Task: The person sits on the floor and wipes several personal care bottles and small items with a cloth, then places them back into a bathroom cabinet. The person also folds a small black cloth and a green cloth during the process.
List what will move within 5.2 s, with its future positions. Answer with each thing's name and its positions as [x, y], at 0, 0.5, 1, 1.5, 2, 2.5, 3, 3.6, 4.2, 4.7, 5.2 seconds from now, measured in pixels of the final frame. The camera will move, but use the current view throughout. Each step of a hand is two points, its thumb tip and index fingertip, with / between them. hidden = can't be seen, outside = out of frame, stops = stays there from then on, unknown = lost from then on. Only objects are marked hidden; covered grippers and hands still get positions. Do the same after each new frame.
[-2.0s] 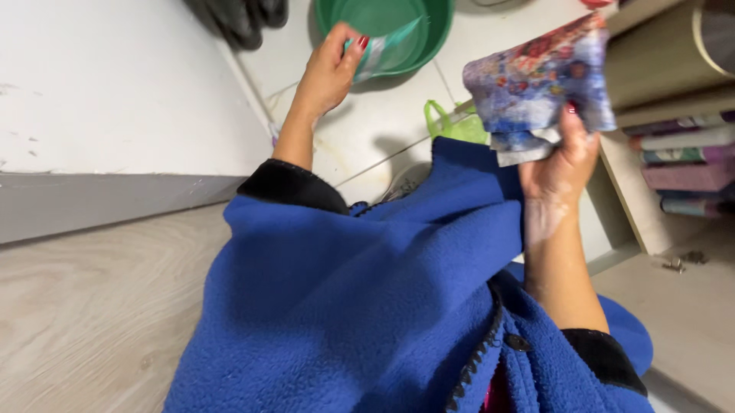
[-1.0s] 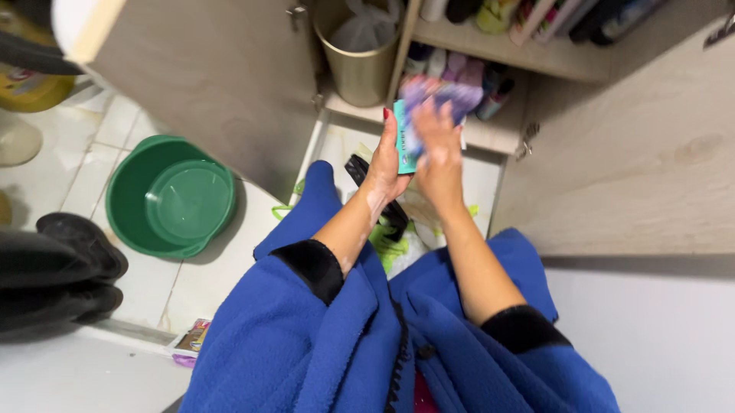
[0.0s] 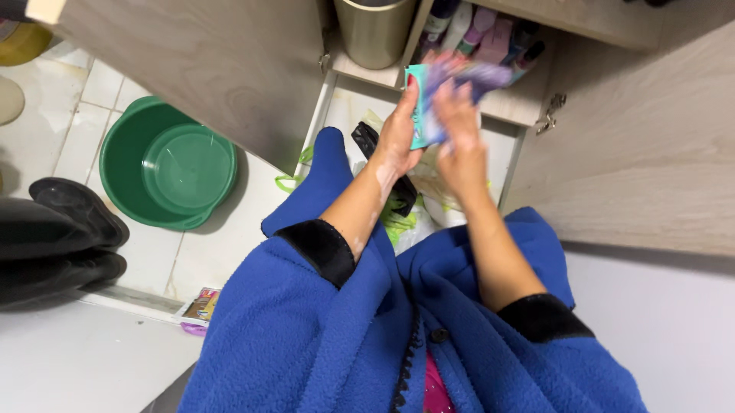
purple floral cleaning cloth: [459, 89] [453, 112] [537, 99] [429, 108] [430, 114] [510, 162] [505, 153] [508, 102] [508, 79] [518, 72] [530, 78]
teal sachet: [419, 106] [422, 99] [441, 85] [419, 58] [416, 67] [461, 116] [476, 114] [555, 45] [561, 52] [579, 49] [576, 50]
left hand: [408, 77]/[429, 56] [404, 82]/[431, 68] [411, 80]/[433, 68] [390, 74]/[423, 68] [395, 77]/[416, 65] [440, 105]/[452, 97] [443, 97]/[440, 82] [462, 150]/[473, 121] [432, 154]/[441, 129] [431, 155]/[441, 129] [424, 162]/[432, 136]
right hand: [453, 145]/[439, 94] [460, 138]/[455, 107] [551, 104]/[552, 92] [431, 154]/[409, 112] [436, 162]/[406, 127] [503, 125]/[513, 95] [495, 116]/[501, 111] [548, 77]/[544, 77] [551, 73]/[548, 72] [557, 67]/[563, 71] [575, 62]/[576, 62]

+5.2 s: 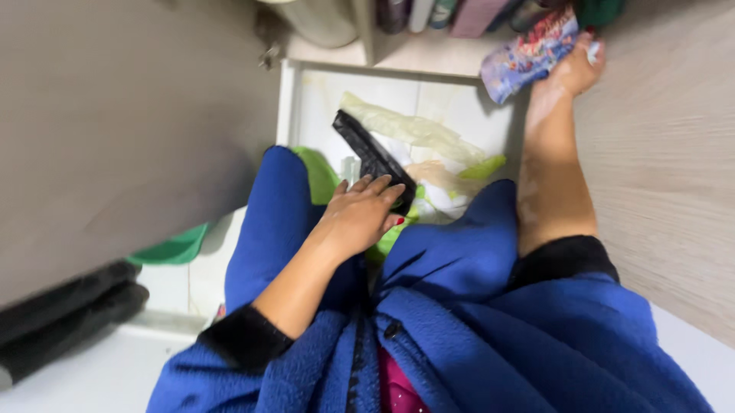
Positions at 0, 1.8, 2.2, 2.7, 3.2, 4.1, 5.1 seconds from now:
purple floral cleaning cloth: [528, 55] [425, 216] [666, 162] outside hidden hidden outside
black plastic bag: [372, 155] [372, 155] [372, 155] [372, 155] [372, 155] [407, 174] [412, 300]
left hand: [394, 221]/[400, 185] [384, 199]/[380, 194] [401, 194]/[398, 168] [407, 190]/[399, 163] [395, 183]/[377, 167] [366, 187]/[322, 151] [420, 254]/[389, 203]
right hand: [585, 27]/[587, 25] [433, 244]/[428, 225] [715, 213]/[726, 193] [673, 209]/[683, 189] [432, 175]/[434, 167] [446, 179]/[435, 156] [435, 262]/[441, 254]

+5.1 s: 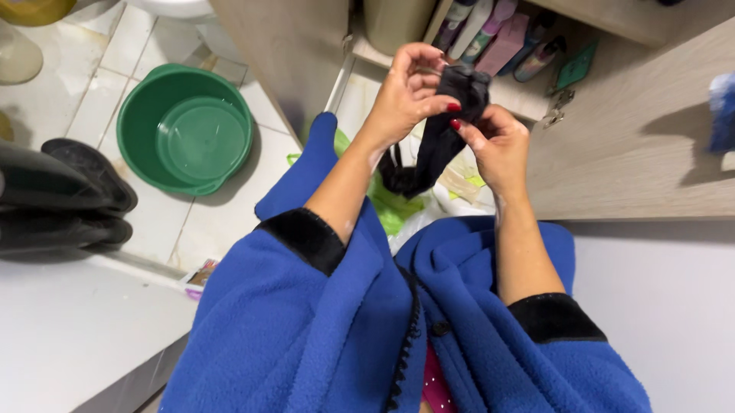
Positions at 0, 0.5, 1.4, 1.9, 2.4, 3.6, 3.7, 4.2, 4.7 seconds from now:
black plastic bag: [442, 128] [451, 119] [480, 122] [463, 105] [462, 95] [491, 87] [498, 87] [509, 95] [459, 116]
left hand: [451, 107]/[440, 64] [448, 94]/[454, 83] [438, 110]/[448, 93] [398, 108]/[408, 94] [406, 94]/[408, 89] [398, 110]/[394, 90] [398, 111]/[395, 89] [372, 125]/[375, 104] [444, 86]/[459, 135]
right hand: [456, 125]/[462, 116] [483, 99]/[485, 90] [560, 138]/[566, 110] [561, 126]/[548, 100] [558, 106]/[545, 82] [653, 84]/[682, 69] [662, 82]/[691, 71] [688, 83]/[723, 73] [479, 116]/[472, 92]

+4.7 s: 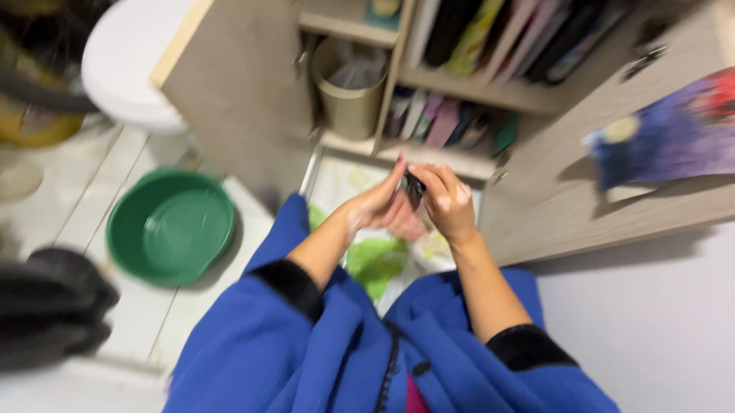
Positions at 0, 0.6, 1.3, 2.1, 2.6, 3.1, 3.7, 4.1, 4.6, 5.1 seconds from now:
black plastic bag: [413, 187] [399, 189] [401, 197] [395, 187] [400, 194] [391, 183] [389, 179] [388, 179] [397, 176] [398, 182]
left hand: [400, 166]/[419, 202] [404, 178]/[420, 176] [400, 178]/[414, 184] [394, 175]/[412, 175] [400, 178]/[412, 183] [395, 174]/[404, 175] [396, 172]/[409, 174] [389, 169]/[399, 171] [398, 169]/[409, 172] [401, 176]/[410, 180]
right hand: [428, 185]/[417, 169] [412, 203]/[417, 184] [412, 211]/[402, 198] [407, 203]/[407, 188] [408, 213]/[399, 201] [396, 213]/[391, 193] [392, 200]/[400, 182] [393, 206]/[391, 187] [402, 202]/[405, 181] [411, 200]/[414, 191]

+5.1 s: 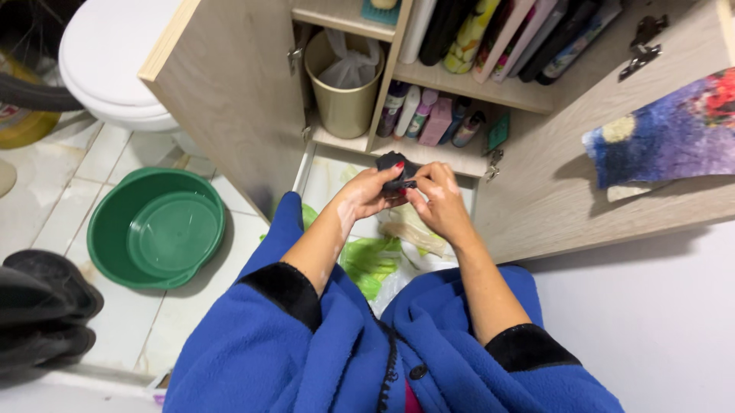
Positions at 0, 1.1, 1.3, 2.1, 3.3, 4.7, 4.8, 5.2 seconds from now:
black plastic bag: [394, 173] [400, 161] [397, 167] [385, 158] [378, 146] [396, 149] [397, 156] [404, 164]
left hand: [397, 168]/[406, 172] [392, 171]/[399, 174] [392, 173]/[398, 175] [379, 157]/[397, 166] [387, 160]/[395, 161] [390, 156]/[402, 163] [391, 158]/[402, 162] [395, 160]/[406, 159]
right hand: [408, 193]/[411, 183] [409, 203]/[397, 182] [410, 203]/[397, 187] [397, 198]/[394, 174] [390, 197]/[393, 176] [412, 195]/[400, 172] [412, 193]/[405, 175] [412, 183]/[409, 183]

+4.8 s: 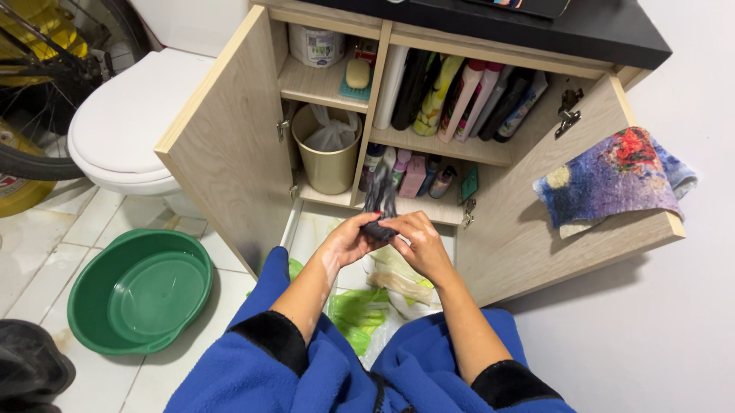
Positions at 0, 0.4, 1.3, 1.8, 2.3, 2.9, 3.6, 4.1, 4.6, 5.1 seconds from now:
black plastic bag: [379, 210] [386, 217] [409, 223] [417, 226] [402, 224] [381, 226] [393, 234] [391, 232] [394, 231] [403, 229]
left hand: [375, 212]/[384, 215] [378, 213]/[388, 212] [401, 253]/[409, 228] [401, 235]/[389, 214] [397, 228]/[395, 208] [385, 228]/[383, 209] [392, 238]/[392, 218] [389, 230]/[390, 212] [387, 229]/[394, 209] [392, 234]/[397, 212]
right hand: [393, 241]/[386, 226] [394, 233]/[391, 234] [416, 231]/[417, 218] [415, 228]/[415, 217] [403, 224]/[408, 211] [392, 236]/[386, 220] [396, 236]/[395, 224] [400, 233]/[398, 219] [402, 230]/[399, 222] [403, 228]/[406, 213]

